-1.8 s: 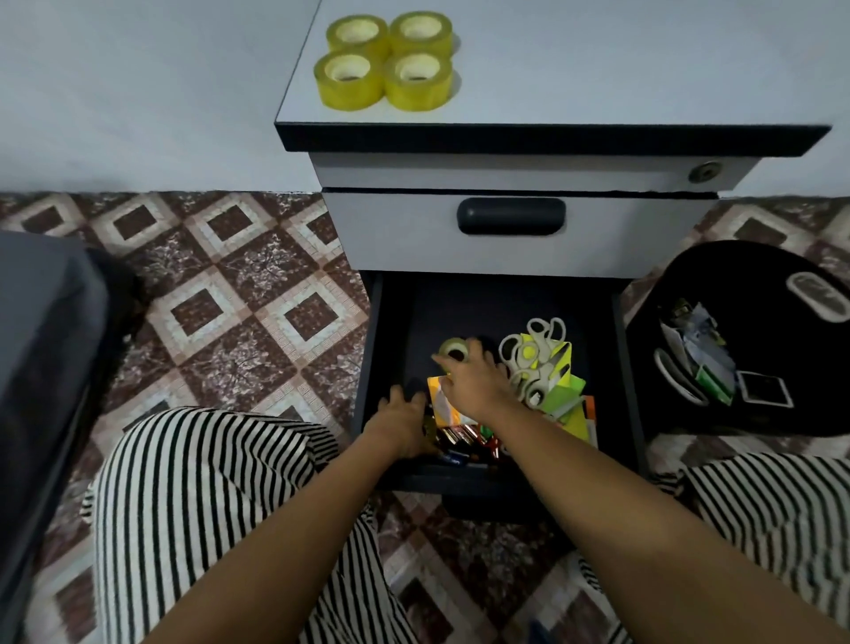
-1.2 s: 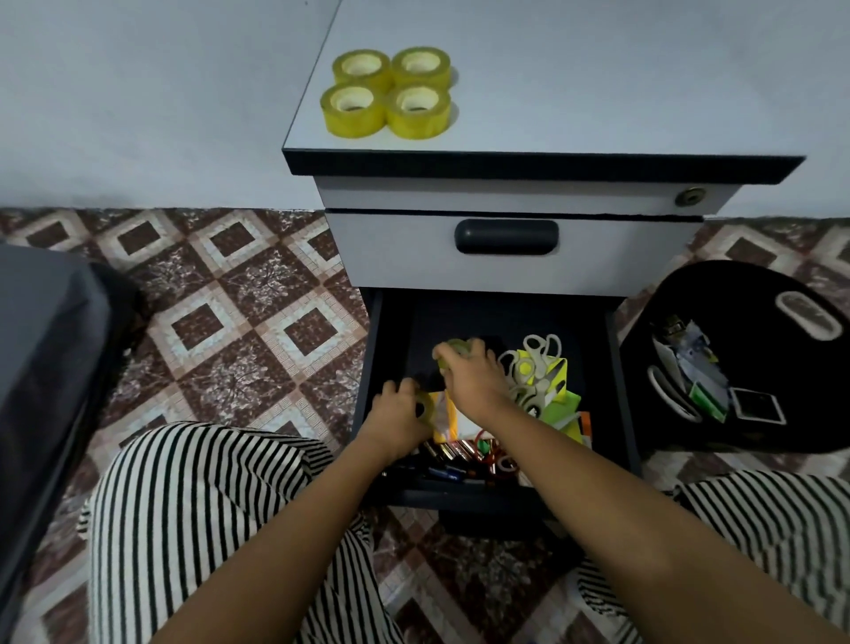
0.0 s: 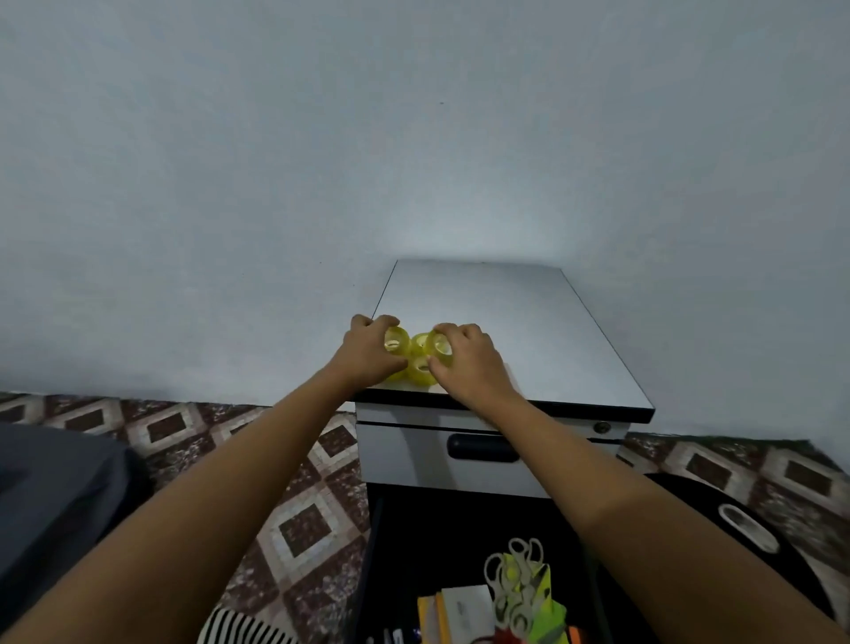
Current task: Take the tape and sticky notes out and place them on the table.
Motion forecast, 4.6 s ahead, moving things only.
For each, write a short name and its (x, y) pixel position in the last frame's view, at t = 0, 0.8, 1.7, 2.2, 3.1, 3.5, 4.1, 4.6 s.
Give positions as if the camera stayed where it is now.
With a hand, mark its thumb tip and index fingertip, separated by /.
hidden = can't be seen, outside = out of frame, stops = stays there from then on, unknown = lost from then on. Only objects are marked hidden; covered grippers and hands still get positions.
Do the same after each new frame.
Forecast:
orange sticky note pad with printed backing: (441, 619) (441, 619) (441, 619) (441, 619) (443, 618) (442, 599) (462, 552) (519, 431)
white square sticky note pad: (469, 613) (469, 613) (469, 613) (469, 613) (471, 606) (478, 594) (530, 534) (581, 414)
left hand: (403, 360)/(397, 320) (408, 351)/(398, 320) (476, 581)/(476, 545) (453, 612)/(449, 583) (433, 607)/(436, 612) (438, 585)/(435, 580) (439, 535)/(448, 530) (495, 422)/(504, 417)
right hand: (428, 356)/(435, 326) (418, 351)/(425, 318) (500, 572)/(499, 534) (487, 619)/(486, 594) (463, 628)/(467, 578) (477, 579)/(475, 575) (537, 517)/(539, 517) (598, 397)/(597, 395)

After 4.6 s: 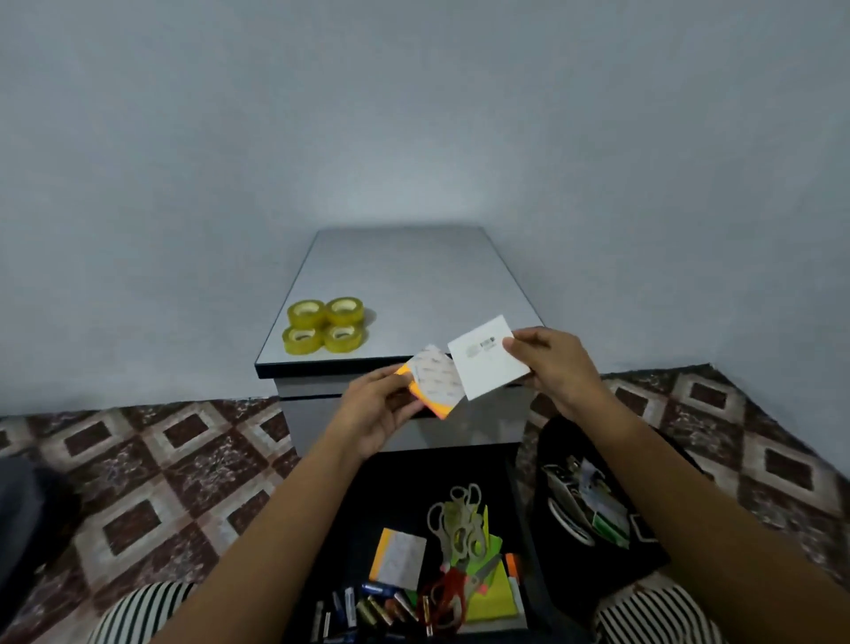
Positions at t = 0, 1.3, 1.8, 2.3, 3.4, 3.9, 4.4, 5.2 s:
orange sticky note pad with printed backing: (433, 381) (471, 336) (474, 325) (468, 331) stops
white square sticky note pad: (487, 357) (507, 330) (515, 320) (518, 319) (515, 332) stops
orange sticky note pad with printed backing: (397, 559) (397, 559) (397, 559) (397, 559) (402, 551) (411, 554) (414, 554) (421, 497)
lime-yellow sticky note pad: (493, 600) (493, 600) (493, 600) (493, 600) (493, 600) (493, 600) (478, 602) (492, 530)
left hand: (410, 377)/(418, 370) (465, 346)/(466, 338) (471, 331)/(467, 328) (471, 345)/(473, 333) (383, 570)/(384, 560) (392, 559)/(395, 552) (392, 560)/(400, 567) (404, 498)/(401, 496)
right hand: (503, 340)/(503, 339) (523, 342)/(512, 326) (511, 326)/(519, 330) (500, 344)/(506, 335) (418, 565)/(418, 556) (491, 577)/(494, 552) (483, 570)/(503, 556) (511, 516)/(507, 509)

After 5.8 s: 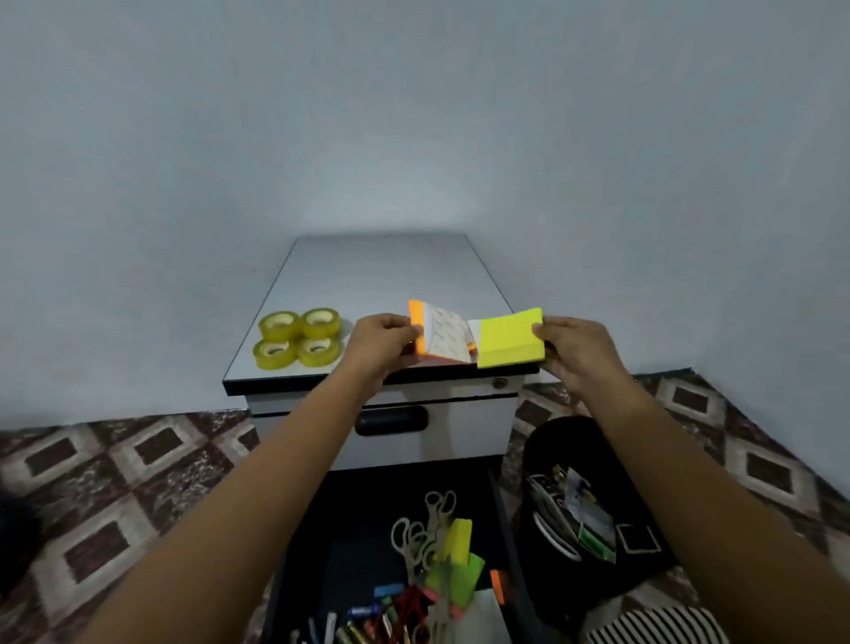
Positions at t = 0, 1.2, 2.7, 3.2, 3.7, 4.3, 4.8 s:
lime-yellow sticky note pad: (509, 339) (496, 329) (490, 337) stops
green sticky note pad: (456, 578) (456, 578) (456, 578) (447, 569) (451, 533) (433, 444) (443, 327)
bright yellow sticky note pad: (457, 540) (457, 540) (457, 540) (455, 534) (456, 485) (486, 410) (510, 315)
left hand: (418, 331)/(418, 330) (411, 336)/(411, 332) (430, 584)/(430, 583) (424, 583)/(424, 579) (438, 532)/(442, 546) (412, 445)/(417, 434) (422, 324)/(420, 323)
right hand: (531, 330)/(527, 320) (527, 326)/(524, 326) (461, 552)/(470, 562) (462, 547)/(469, 556) (466, 499)/(463, 495) (512, 412)/(502, 414) (533, 308)/(538, 303)

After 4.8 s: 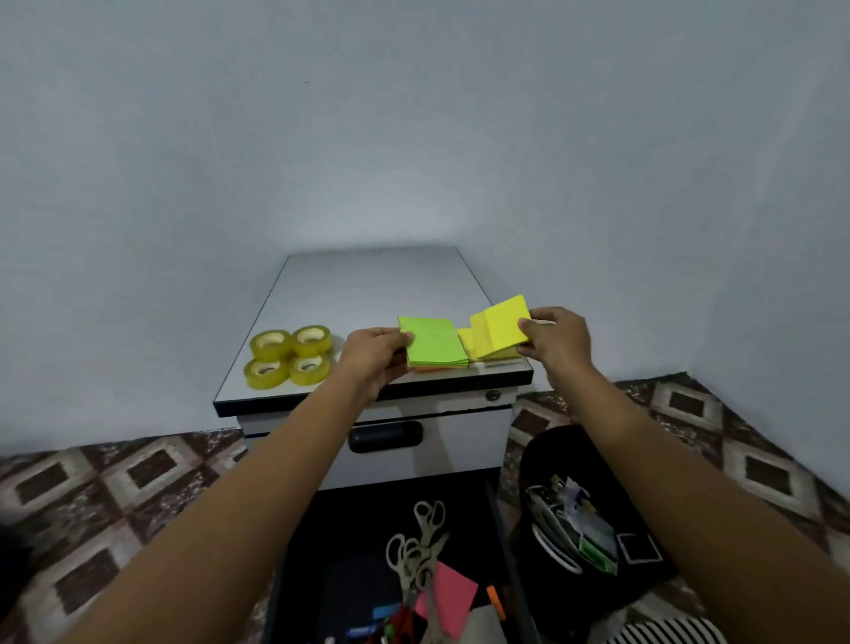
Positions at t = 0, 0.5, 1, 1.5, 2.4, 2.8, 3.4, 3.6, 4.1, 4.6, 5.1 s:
bright yellow sticky note pad: (501, 327) (495, 341) (491, 339) (494, 334) (493, 349) stops
pink sticky note pad: (449, 598) (449, 598) (449, 598) (449, 598) (449, 598) (437, 584) (441, 591) (442, 591) (442, 544) (434, 531) (458, 534)
off-white rectangular notepad: (481, 627) (481, 627) (481, 627) (481, 627) (481, 627) (481, 627) (468, 643) outside (461, 589) (417, 565) (411, 570)
left hand: (413, 338)/(411, 337) (410, 339)/(408, 353) (410, 341)/(409, 353) (412, 367)/(417, 365) (392, 576)/(394, 574) (412, 607)/(413, 602) (419, 610)/(425, 605) (425, 613)/(430, 605) (421, 591)/(422, 603) (410, 577)/(412, 569) (395, 578)/(403, 568)
right hand: (522, 320)/(527, 315) (520, 332)/(527, 338) (507, 333)/(518, 339) (482, 356)/(489, 341) (454, 569)/(458, 561) (459, 587)/(453, 568) (457, 605)/(469, 601) (455, 606)/(462, 578) (455, 549)/(461, 536) (446, 545)/(446, 534) (473, 533)/(475, 520)

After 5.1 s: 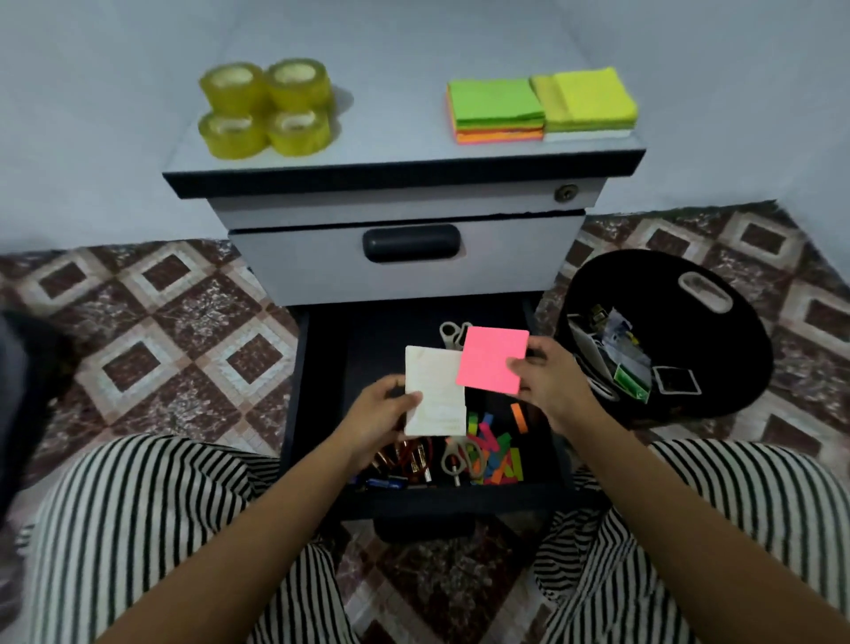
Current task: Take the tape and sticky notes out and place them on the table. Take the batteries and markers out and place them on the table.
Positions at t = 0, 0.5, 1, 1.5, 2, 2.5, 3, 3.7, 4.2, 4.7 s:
pink sticky note pad: (493, 360) (578, 230) (621, 40) (575, 96) (584, 84) (588, 93) stops
off-white rectangular notepad: (436, 390) (466, 278) (501, 23) (493, 83) (497, 75) (494, 90) stops
left hand: (418, 395)/(426, 386) (431, 283)/(449, 278) (481, 29)/(470, 34) (473, 69)/(444, 96) (457, 64)/(450, 79) (388, 344)/(388, 344) (374, 427)/(373, 418) (370, 456)/(372, 436) (355, 454)/(350, 433) (369, 459)/(367, 452)
right hand: (508, 358)/(511, 345) (612, 225)/(598, 214) (658, 14)/(662, 14) (617, 71)/(622, 89) (612, 60)/(629, 46) (426, 367)/(427, 350) (426, 443)/(412, 430) (417, 441)/(440, 442) (448, 445)/(443, 424) (427, 452)/(432, 451)

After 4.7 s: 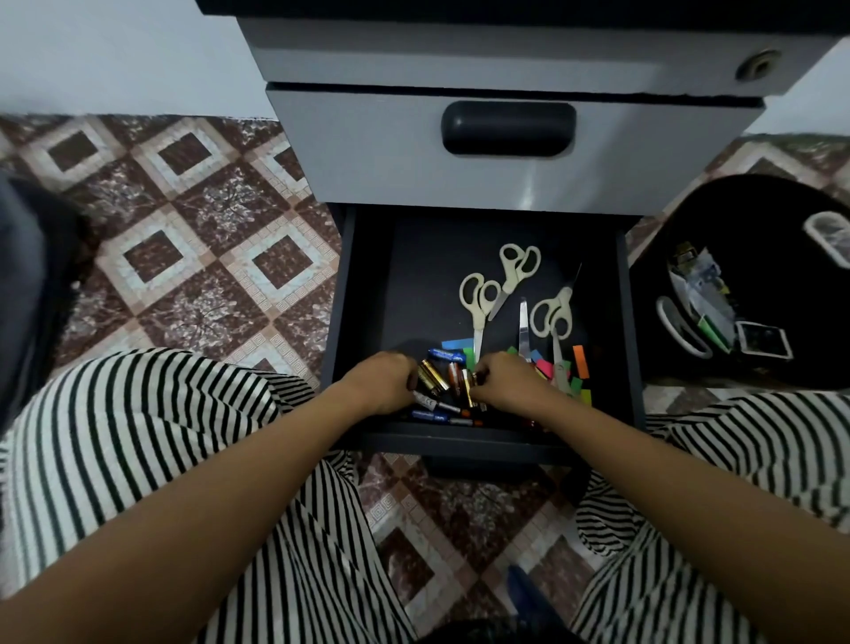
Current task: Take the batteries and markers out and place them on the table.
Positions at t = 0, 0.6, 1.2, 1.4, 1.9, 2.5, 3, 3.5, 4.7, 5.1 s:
bunch of gold and silver batteries: (424, 382) (424, 382) (432, 379) (435, 383) (434, 386) (433, 384) (432, 381) (469, 268) outside outside
bunch of gold batteries: (469, 388) (466, 383) (470, 383) (468, 381) (466, 381) (466, 381) (474, 379) (530, 273) outside outside
left hand: (412, 389)/(410, 381) (411, 391)/(414, 379) (422, 376)/(428, 361) (427, 384)/(428, 358) (427, 385)/(426, 365) (424, 386)/(426, 379) (432, 386)/(422, 385) (486, 268)/(484, 264) outside outside
right hand: (476, 389)/(479, 388) (456, 389)/(476, 395) (468, 388)/(478, 395) (465, 389)/(470, 396) (462, 390)/(465, 389) (459, 389)/(461, 391) (465, 382)/(474, 389) (520, 273)/(519, 274) outside outside

